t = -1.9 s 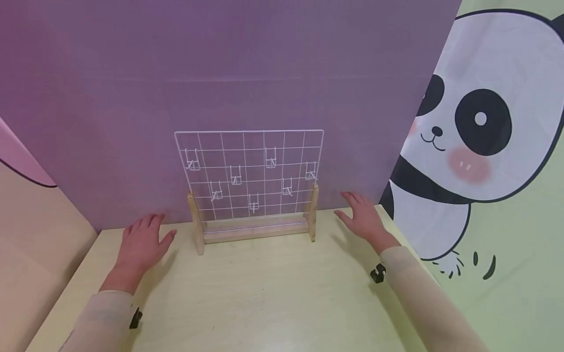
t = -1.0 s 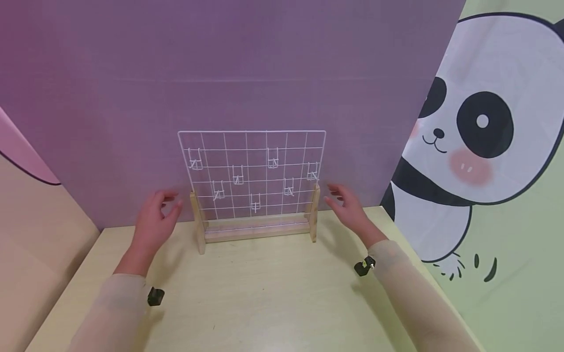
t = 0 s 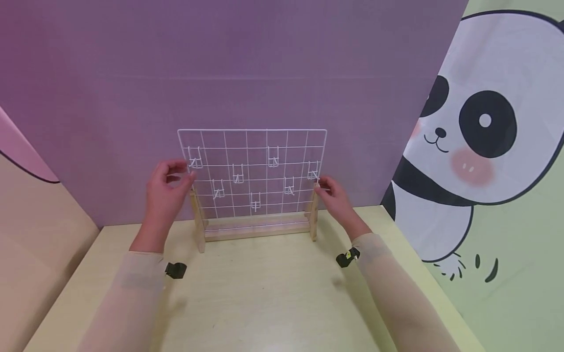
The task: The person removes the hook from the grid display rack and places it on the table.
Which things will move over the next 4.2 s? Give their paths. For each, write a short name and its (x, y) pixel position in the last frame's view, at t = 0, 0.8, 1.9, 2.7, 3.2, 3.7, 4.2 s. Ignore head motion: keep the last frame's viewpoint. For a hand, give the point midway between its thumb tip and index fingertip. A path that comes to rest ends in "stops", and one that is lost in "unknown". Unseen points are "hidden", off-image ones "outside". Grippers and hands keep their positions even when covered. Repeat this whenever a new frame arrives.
white wire hook: (196, 162) (196, 162) (193, 160) (189, 158) (186, 172) (189, 192) (196, 204)
left hand: (186, 168) (190, 164) (180, 156) (181, 150) (179, 170) (180, 192) (183, 206)

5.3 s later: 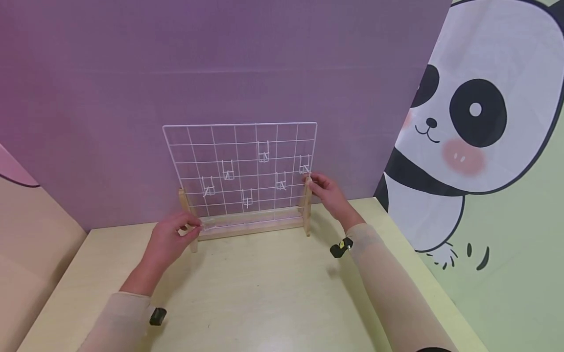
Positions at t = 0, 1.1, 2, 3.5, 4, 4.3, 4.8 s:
white wire hook: (205, 226) (212, 238) (215, 240) (214, 242) (215, 243) (210, 244) (210, 244)
left hand: (196, 227) (203, 242) (204, 244) (208, 253) (209, 246) (207, 235) (201, 210)

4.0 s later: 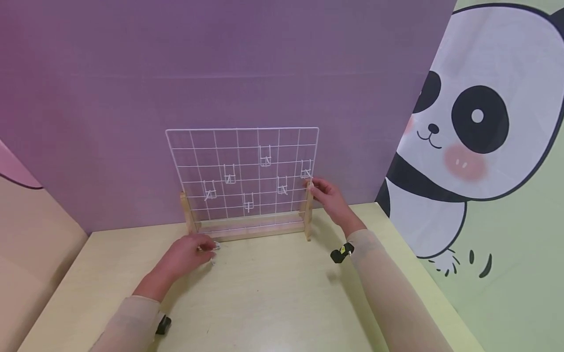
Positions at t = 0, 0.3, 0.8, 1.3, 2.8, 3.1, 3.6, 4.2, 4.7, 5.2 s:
white wire hook: (211, 194) (211, 194) (211, 194) (211, 194) (210, 189) (207, 188) (210, 192) (215, 200) (221, 209) (227, 216)
left hand: (210, 249) (208, 238) (202, 213) (203, 199) (199, 194) (197, 193) (197, 198) (201, 206) (206, 215) (212, 223)

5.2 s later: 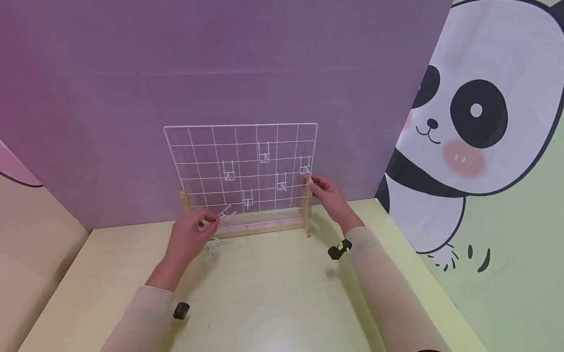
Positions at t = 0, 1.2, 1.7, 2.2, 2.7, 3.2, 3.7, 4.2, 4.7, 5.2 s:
white wire hook: (227, 213) (230, 228) (230, 232) (229, 237) (231, 239) (233, 240) (234, 238) (233, 237) (233, 240) (230, 241)
left hand: (211, 220) (217, 231) (218, 234) (219, 237) (218, 240) (221, 243) (223, 246) (222, 247) (221, 248) (220, 243)

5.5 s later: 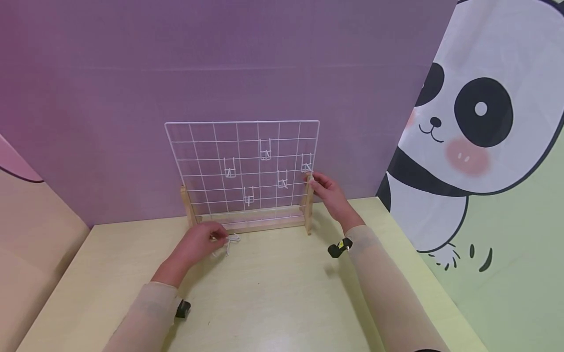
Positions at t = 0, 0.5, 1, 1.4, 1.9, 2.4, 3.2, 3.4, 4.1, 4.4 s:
left hand: (221, 237) (222, 224) (220, 201) (221, 185) (222, 179) (225, 177) (221, 172) (220, 170) (219, 170) (215, 175)

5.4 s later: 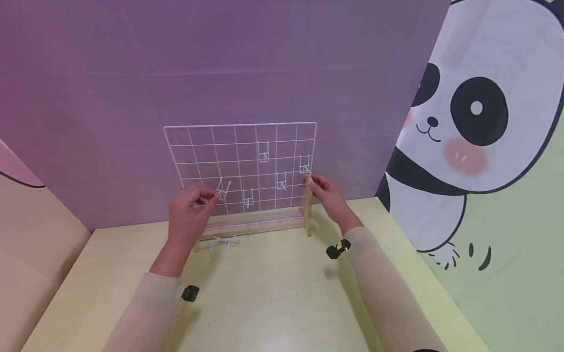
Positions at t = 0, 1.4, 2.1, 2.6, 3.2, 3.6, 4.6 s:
white wire hook: (223, 193) (231, 214) (245, 225) (248, 231) (250, 233) stops
left hand: (212, 196) (218, 216) (232, 224) (238, 227) (240, 231) (240, 233) (240, 238)

